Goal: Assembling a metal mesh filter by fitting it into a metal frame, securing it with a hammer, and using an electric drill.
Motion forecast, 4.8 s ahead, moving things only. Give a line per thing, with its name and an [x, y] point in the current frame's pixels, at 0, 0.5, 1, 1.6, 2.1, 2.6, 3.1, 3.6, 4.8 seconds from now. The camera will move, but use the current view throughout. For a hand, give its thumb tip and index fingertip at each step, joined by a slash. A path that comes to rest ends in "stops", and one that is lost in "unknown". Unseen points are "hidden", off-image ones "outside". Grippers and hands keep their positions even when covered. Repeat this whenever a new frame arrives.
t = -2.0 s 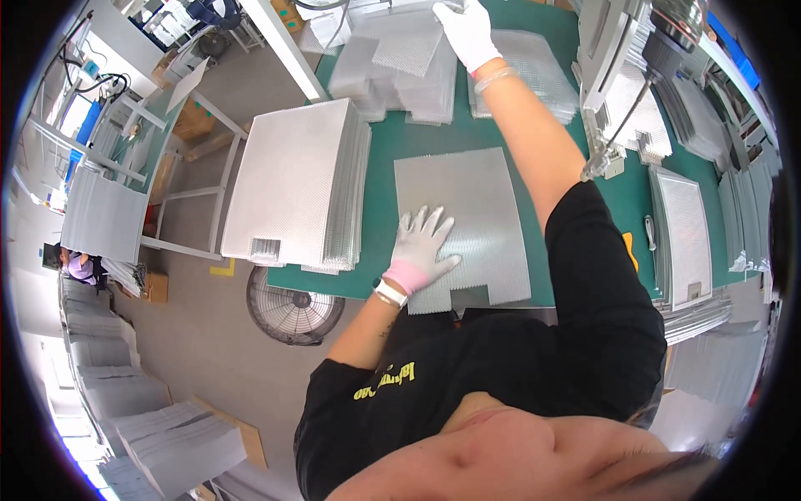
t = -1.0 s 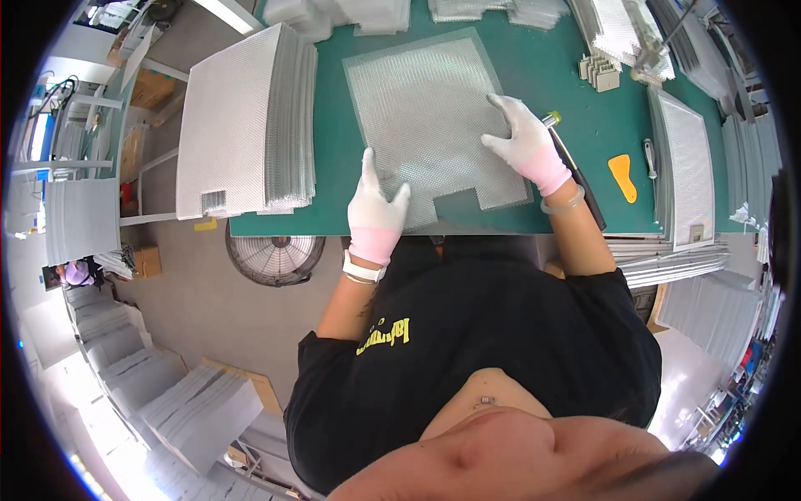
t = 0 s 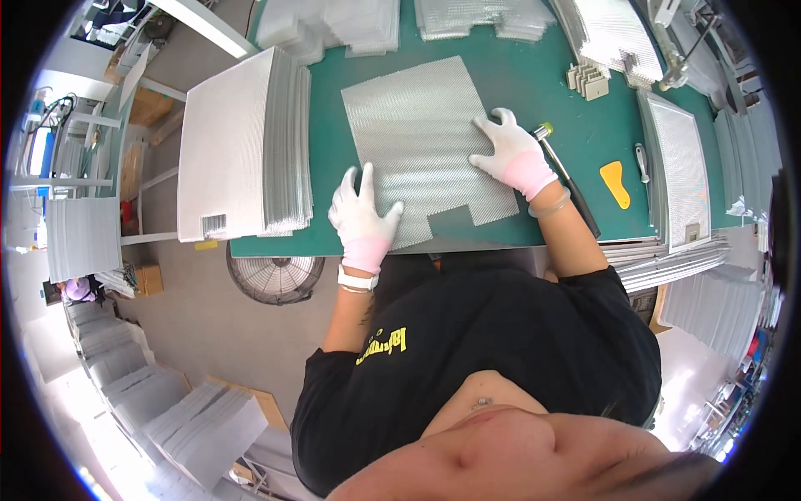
notched metal mesh sheet: [423, 148] [442, 140] [442, 140] [442, 140] [442, 140] [442, 140] hidden hidden hidden
notched metal mesh sheet: [482, 15] [482, 15] outside outside outside [462, 34] [421, 133] [419, 138] [425, 139]
notched metal mesh sheet: [332, 20] [332, 20] [332, 20] [332, 20] [332, 20] [332, 20] [332, 20] [332, 20] outside
left hand: [395, 205]/[365, 170] [397, 192]/[376, 161] [393, 182]/[375, 161] [401, 58]/[371, 34] outside [415, 112]/[363, 62] [404, 202]/[372, 165] [404, 201]/[373, 167] [415, 207]/[386, 164]
right hand: [477, 156]/[480, 120] [521, 16]/[537, 8] outside [581, 12]/outside [535, 3]/outside [543, 95]/[552, 43] [491, 178]/[497, 141] [485, 179]/[492, 142] outside

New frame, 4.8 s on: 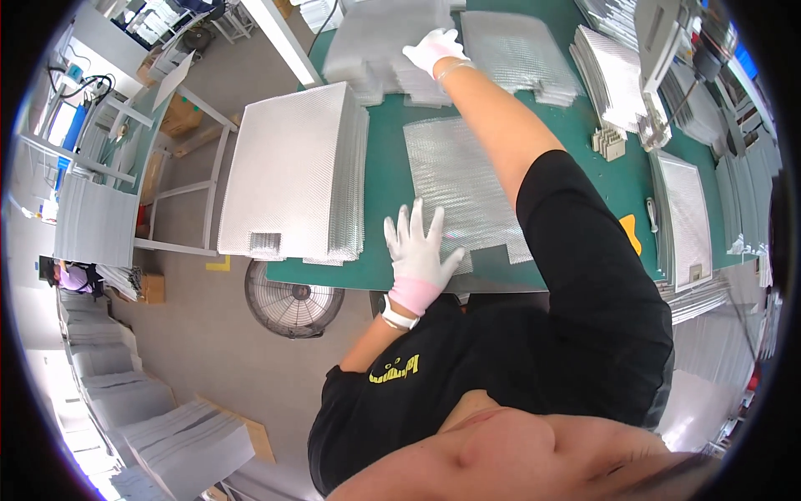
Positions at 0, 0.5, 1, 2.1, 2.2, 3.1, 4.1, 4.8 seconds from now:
notched metal mesh sheet: [388, 44] [367, 46] [450, 79] [467, 189] [467, 188] [477, 190] hidden hidden
notched metal mesh sheet: hidden hidden hidden hidden hidden [638, 95] [486, 148] [462, 183]
left hand: [458, 250]/[437, 208] [444, 257]/[420, 217] [401, 241]/[385, 196] [434, 219]/[396, 185] [434, 219]/[396, 185] [436, 202]/[417, 181] [510, 219]/[490, 182] [447, 236]/[416, 198]
right hand: [410, 48]/[441, 36] outside [551, 97]/[546, 54] [526, 236]/[528, 216] [526, 236]/[527, 216] [613, 97]/[623, 94] [530, 261]/[569, 212] [523, 227]/[537, 185]

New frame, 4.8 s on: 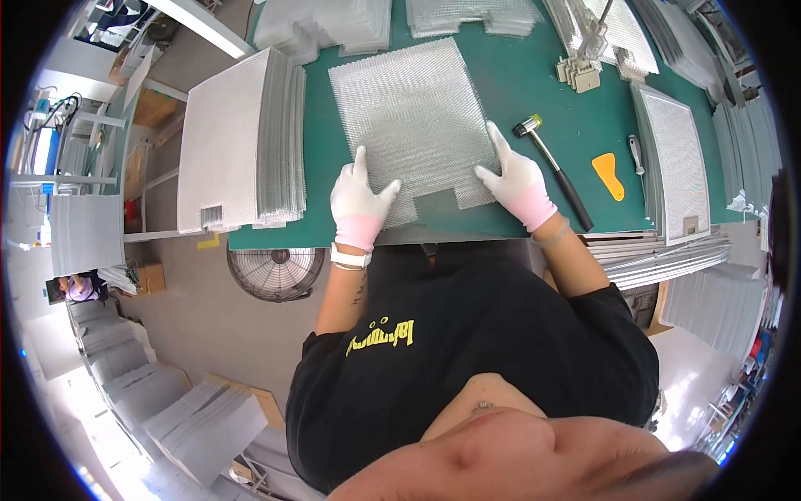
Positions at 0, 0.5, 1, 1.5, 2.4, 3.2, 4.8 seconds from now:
notched metal mesh sheet: [409, 128] [410, 132] [416, 135] [427, 165] [429, 164] [425, 170] [450, 192]
grey-green plastic latch: hidden hidden hidden [585, 75] [458, 265] [446, 252] [499, 258]
left hand: [396, 184]/[359, 148] [395, 186]/[359, 151] [392, 183]/[358, 146] [402, 219]/[382, 172] [419, 244]/[430, 242] [428, 247]/[436, 245] [490, 245]/[498, 207]
right hand: [480, 169]/[493, 122] [477, 171]/[485, 136] [491, 155]/[497, 133] [586, 91]/[587, 67] [462, 269]/[455, 260] [452, 251]/[446, 254] [515, 236]/[498, 240]

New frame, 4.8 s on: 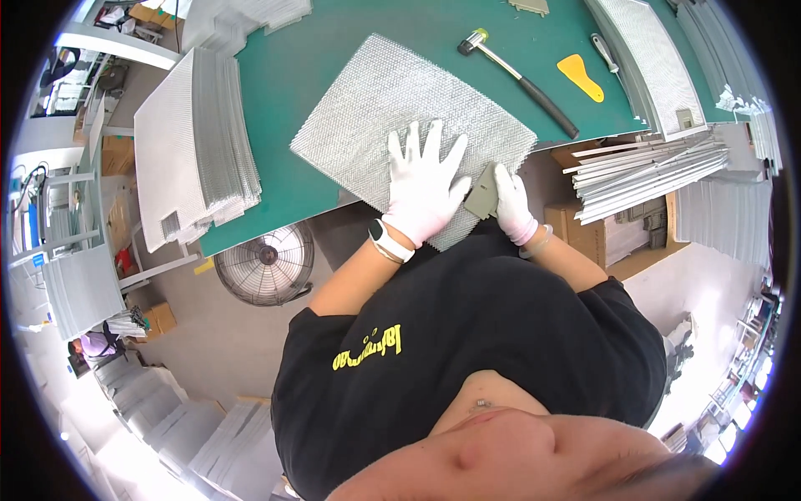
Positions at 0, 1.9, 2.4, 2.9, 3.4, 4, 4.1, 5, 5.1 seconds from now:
notched metal mesh sheet: [407, 132] [381, 87] [381, 87] [381, 87] [381, 87] [381, 87] [381, 87] [371, 102] [361, 88]
grey-green plastic latch: [483, 193] [408, 145] [408, 145] [408, 145] [408, 145] [408, 145] [408, 145] [358, 173] [352, 153]
bendable metal frame strip: hidden [540, 172] [438, 191] [479, 237] [473, 260] [497, 194] [498, 193] [500, 217] [505, 234]
left hand: [469, 181]/[466, 137] [483, 203]/[486, 172] [214, 273]/[225, 245] [237, 244]/[288, 232] [339, 191]/[337, 179] [326, 83]/[303, 86] [324, 82]/[302, 83] [418, 160]/[441, 150] [400, 137]/[429, 124]
right hand: [495, 167]/[479, 176] [450, 232]/[456, 223] [639, 160]/[618, 152] [705, 156]/[689, 140] [488, 0]/[475, 6] [443, 65]/[456, 55] [440, 71]/[452, 61] [463, 142]/[464, 103] [470, 154]/[472, 112]

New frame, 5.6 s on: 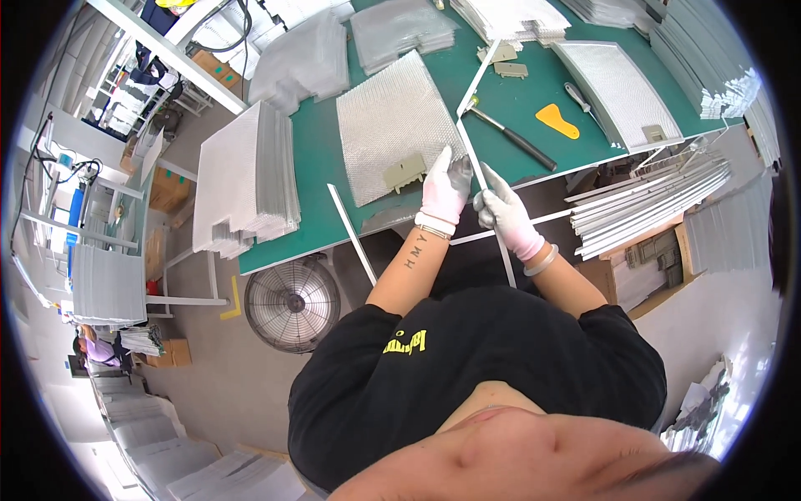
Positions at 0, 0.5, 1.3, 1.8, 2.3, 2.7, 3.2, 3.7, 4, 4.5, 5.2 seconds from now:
notched metal mesh sheet: [396, 128] [397, 128] [365, 138] [367, 137] [380, 127] [382, 116] [389, 103] [368, 112] [299, 91] [311, 8] [306, 24]
grey-green plastic latch: [404, 172] [405, 166] [396, 161] [400, 163] [398, 155] [402, 150] [425, 148] [413, 173] [355, 192] [347, 84] [351, 99]
bendable metal frame strip: [507, 266] [515, 268] [523, 262] [523, 262] [522, 261] [526, 255] [523, 251] [501, 240] [434, 250] [390, 180] [383, 180]
left hand: [444, 150]/[455, 147] [447, 143]/[455, 140] [450, 149]/[452, 140] [347, 211]/[342, 203] [355, 203]/[345, 190] [350, 195]/[337, 179] [356, 190]/[332, 170] [333, 220]/[304, 196] [271, 237]/[257, 219] [253, 130]/[239, 115] [272, 139]/[255, 122]
right hand: [485, 193]/[481, 166] [492, 195]/[484, 171] [461, 144]/[456, 133] [434, 116]/[434, 128] [446, 100]/[433, 116] [450, 110]/[445, 117] [480, 115]/[470, 109] [483, 128]/[469, 102] [439, 132]/[424, 112] [416, 45]/[427, 49] [420, 62]/[450, 75]

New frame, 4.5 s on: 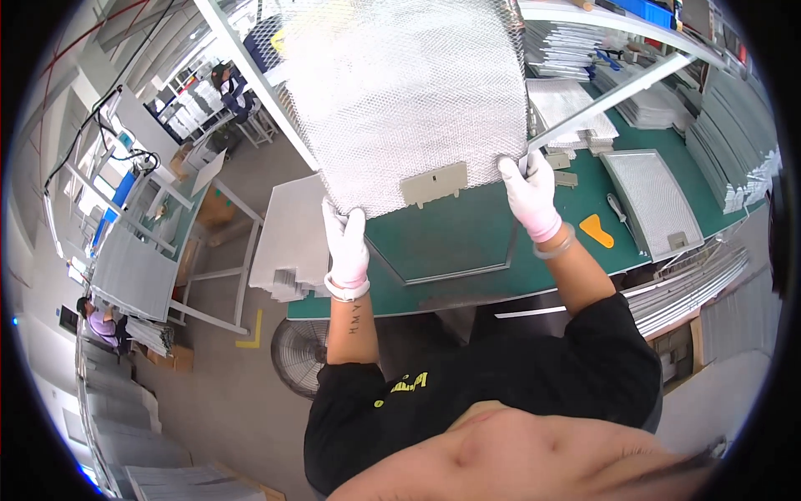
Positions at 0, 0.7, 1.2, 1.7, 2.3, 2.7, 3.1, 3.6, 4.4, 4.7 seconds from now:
notched metal mesh sheet: [411, 100] [403, 114] [397, 124] [414, 161] [434, 192] [448, 221] [442, 228] [472, 330] [475, 340] [475, 339]
grey-green plastic latch: [434, 183] [434, 195] [435, 201] [444, 235] [453, 252] [456, 268] [449, 256] [465, 269] [461, 277] [461, 277]
bendable metal frame strip: [458, 274] [451, 273] [452, 267] [451, 263] [454, 264] [456, 270] [449, 255] [476, 254] [461, 268] [461, 267]
left hand: [346, 202]/[332, 183] [359, 214]/[345, 194] [371, 220]/[357, 202] [361, 215]/[354, 196] [389, 238]/[388, 237] [405, 258]/[401, 248] [361, 235]/[358, 218] [460, 308]/[472, 281] [483, 272]/[487, 271] [485, 272]/[487, 272]
right hand: [497, 161]/[504, 164] [497, 175]/[518, 190] [498, 180]/[494, 162] [499, 164]/[497, 153] [507, 198]/[507, 185] [504, 225]/[504, 208] [515, 166]/[510, 162] [558, 316]/[580, 306] [558, 327]/[575, 322] [561, 329]/[578, 320]

